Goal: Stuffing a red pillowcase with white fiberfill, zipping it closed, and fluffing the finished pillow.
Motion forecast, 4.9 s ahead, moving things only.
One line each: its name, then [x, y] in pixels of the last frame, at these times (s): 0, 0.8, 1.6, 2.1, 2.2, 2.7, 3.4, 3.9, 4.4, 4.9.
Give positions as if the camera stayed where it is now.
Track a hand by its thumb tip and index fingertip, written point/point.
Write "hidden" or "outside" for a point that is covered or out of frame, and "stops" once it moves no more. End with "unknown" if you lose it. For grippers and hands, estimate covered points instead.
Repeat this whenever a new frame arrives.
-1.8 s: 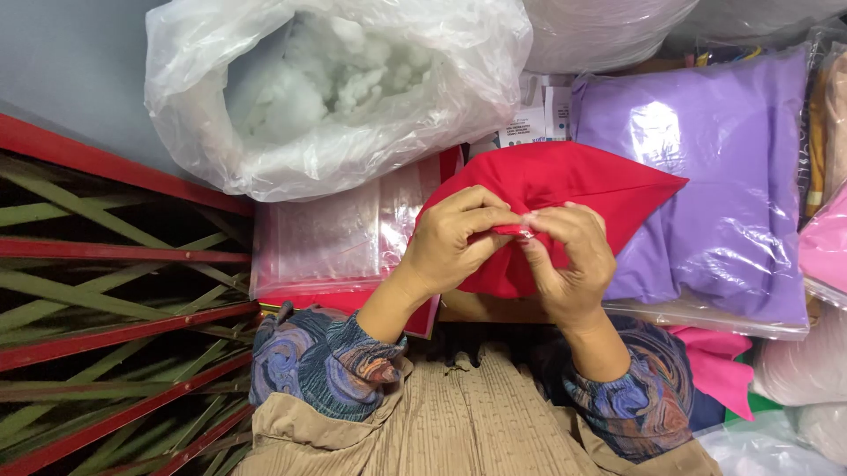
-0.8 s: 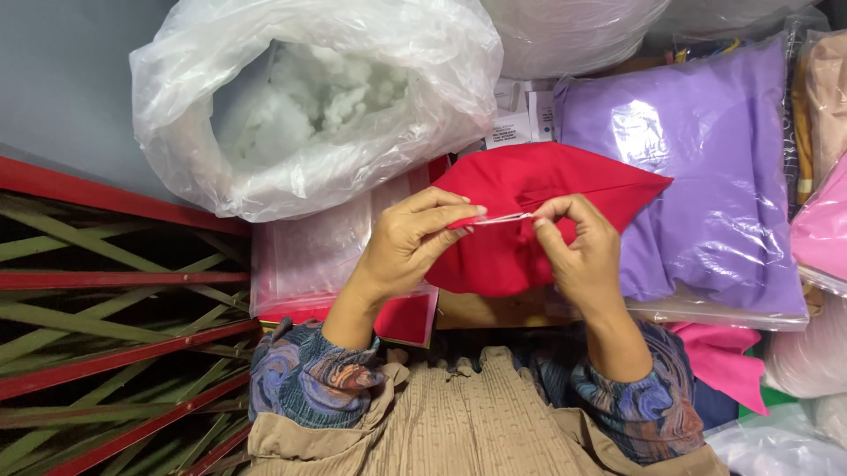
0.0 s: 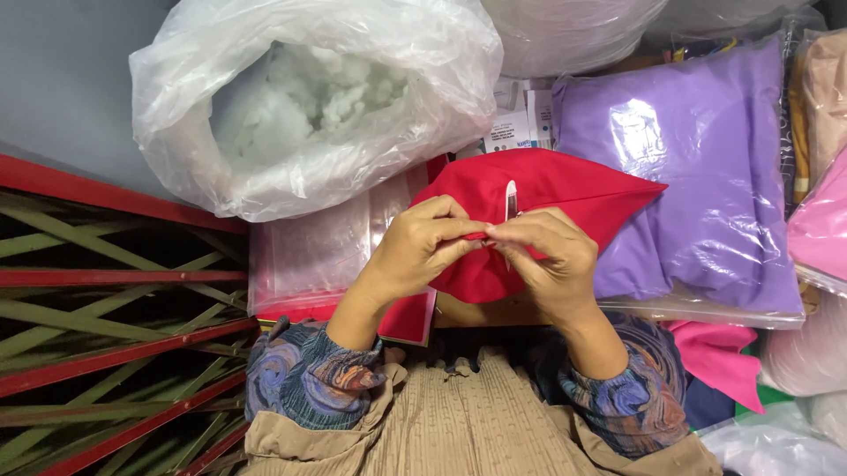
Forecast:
red stuffed pillow: [529, 214] [531, 216] [512, 216] [499, 239] [517, 229] [505, 275] [475, 275] [476, 269] [549, 274] [477, 300]
left hand: [479, 244]/[485, 232] [476, 253]/[480, 244] [441, 268]/[422, 192] [442, 233]/[424, 192] [427, 245]/[398, 174] [408, 285]/[373, 200] [493, 281]/[479, 249] [469, 298]/[457, 266] [412, 333]/[408, 304] [359, 322]/[359, 304]
right hand: [488, 241]/[489, 234] [500, 247]/[503, 249] [498, 233]/[500, 171] [542, 199]/[530, 184] [611, 208]/[611, 202] [624, 232]/[616, 200] [541, 244]/[545, 233] [560, 234]/[554, 227] [592, 230]/[585, 222] [417, 367]/[408, 352]

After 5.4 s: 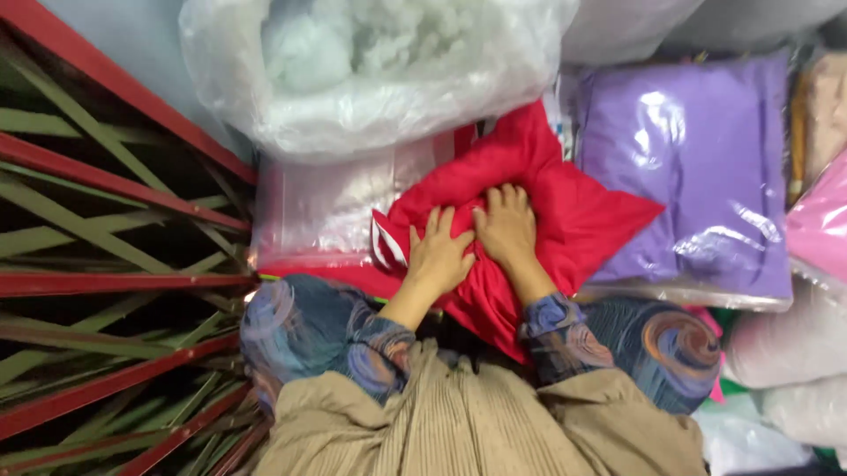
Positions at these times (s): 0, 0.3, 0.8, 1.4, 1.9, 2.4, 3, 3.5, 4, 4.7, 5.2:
red stuffed pillow: [516, 225] [510, 223] [515, 211] [509, 227] [506, 237] [558, 239] [490, 228] [487, 207] [483, 194] [509, 180] [645, 157]
left hand: [472, 258]/[470, 240] [476, 258]/[472, 241] [475, 263]/[475, 241] [476, 245]/[466, 241] [464, 232]/[430, 210] [484, 284]/[462, 250] [423, 246]/[396, 226] [462, 220]/[459, 187] [454, 198]/[449, 174] [429, 122]/[431, 128] [414, 97]/[445, 118]
right hand: [474, 215]/[484, 197] [481, 192]/[496, 161] [480, 180]/[492, 158] [549, 230]/[548, 217] [513, 281]/[530, 273] [618, 288]/[634, 254] [576, 248]/[620, 217] [478, 232]/[481, 200] [497, 190]/[509, 151] [514, 220]/[476, 194] [722, 246]/[723, 239]

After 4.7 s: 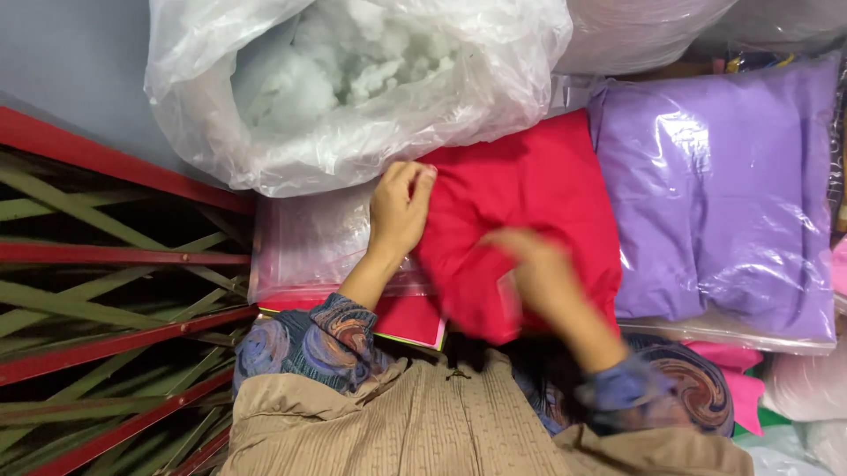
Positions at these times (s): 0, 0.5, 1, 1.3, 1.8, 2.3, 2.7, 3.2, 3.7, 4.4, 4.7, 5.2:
red stuffed pillow: [519, 227] [667, 198] [499, 259] [498, 258] [506, 280] [510, 274] [511, 272] [507, 279] [506, 276] [507, 279] [502, 277] [492, 267]
left hand: [431, 174]/[434, 177] [416, 147]/[450, 162] [436, 177]/[424, 177] [453, 230]/[443, 199] [501, 254]/[496, 238] [485, 229]/[485, 220] [498, 240]/[492, 208] [478, 218]/[482, 218] [492, 244]/[488, 217] [492, 234]/[484, 249] [493, 247]/[484, 196] [450, 205]/[427, 186]
right hand: [527, 265]/[485, 239] [760, 299]/[761, 292] [474, 329]/[458, 279] [493, 293]/[490, 247] [537, 245]/[566, 186] [535, 230]/[540, 217] [547, 224]/[546, 206] [522, 233]/[516, 217] [535, 225]/[522, 190] [528, 208]/[524, 211] [527, 221]/[518, 213] [565, 215]/[610, 181]

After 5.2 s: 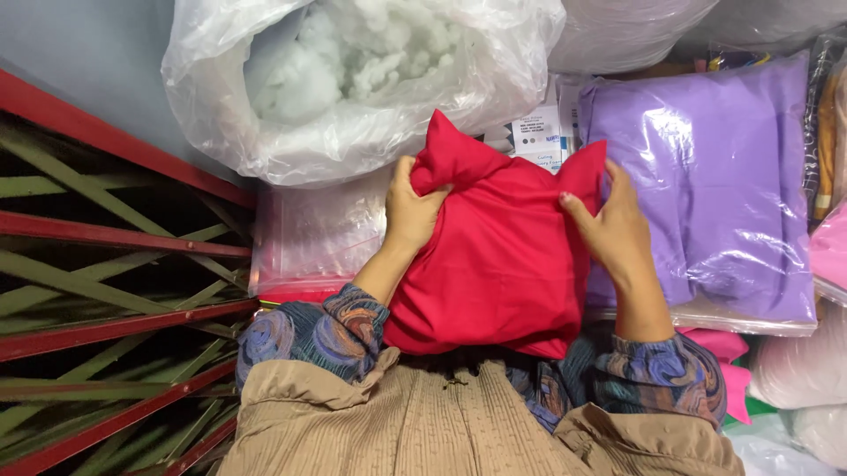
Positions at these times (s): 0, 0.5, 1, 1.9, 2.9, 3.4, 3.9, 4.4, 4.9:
red stuffed pillow: [492, 249] [502, 237] [508, 231] [504, 228] [505, 231] [502, 231] [508, 244] [509, 237] [583, 234]
left hand: [451, 187]/[428, 167] [519, 269]/[526, 219] [508, 269]/[508, 212] [508, 270]/[503, 223] [479, 223]/[468, 186] [491, 271]/[475, 234] [496, 339]/[487, 297] [470, 354]/[512, 309] [508, 216]/[534, 187]
right hand: [565, 196]/[608, 163] [555, 234]/[571, 190] [604, 162]/[623, 162] [523, 187]/[560, 164] [549, 234]/[547, 209] [528, 262]/[525, 238] [515, 340]/[527, 284] [542, 288]/[534, 271] [602, 277]/[652, 223]

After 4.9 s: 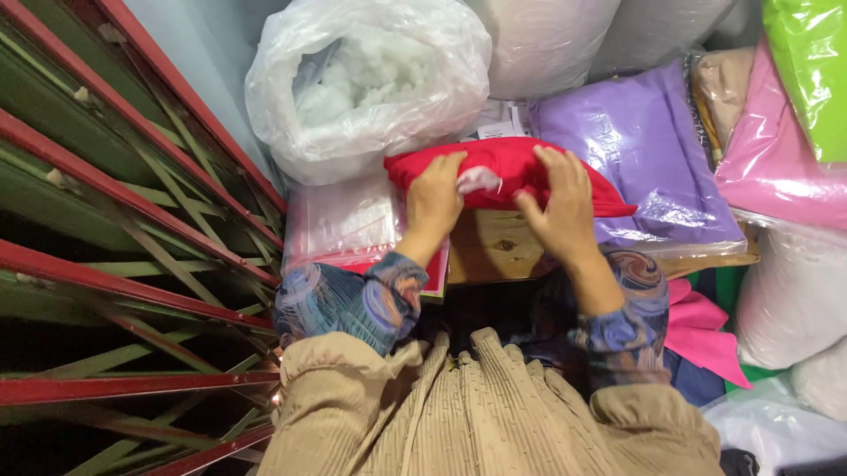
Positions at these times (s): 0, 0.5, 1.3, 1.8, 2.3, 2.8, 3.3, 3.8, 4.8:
red stuffed pillow: [503, 176] [552, 175] [472, 213] [466, 225] [463, 219] [475, 211] [471, 218] [474, 202] [469, 187]
left hand: [455, 183]/[466, 156] [532, 182]/[523, 97] [440, 292]/[435, 264] [451, 247]/[439, 225] [410, 183]/[387, 191] [427, 202]/[418, 185] [428, 194]/[420, 180] [410, 170]/[412, 168] [401, 160]/[395, 145]
right hand: [519, 196]/[534, 147] [602, 159]/[587, 134] [509, 274]/[503, 252] [463, 238]/[462, 213] [496, 178]/[526, 153] [528, 184]/[539, 155] [534, 173]/[541, 160] [544, 159]/[553, 143] [563, 131]/[553, 121]

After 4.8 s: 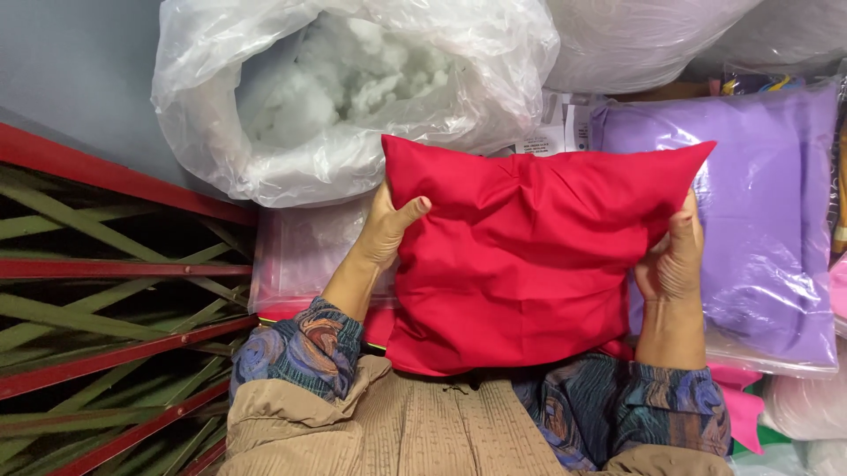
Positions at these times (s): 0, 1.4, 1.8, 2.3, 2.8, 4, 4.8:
red stuffed pillow: [519, 254] [500, 250] [507, 248] [498, 241] [492, 241] [499, 249] [497, 260]
left hand: [429, 203]/[423, 164] [481, 273]/[473, 225] [486, 289]/[476, 249] [481, 264]/[474, 229] [428, 193]/[394, 179] [460, 219]/[459, 195] [459, 212]/[452, 184]
right hand: [685, 213]/[664, 169] [512, 239]/[521, 205] [446, 209]/[437, 194] [445, 182]/[437, 167] [457, 170]/[456, 148] [542, 188]/[536, 175] [531, 224]/[530, 169]

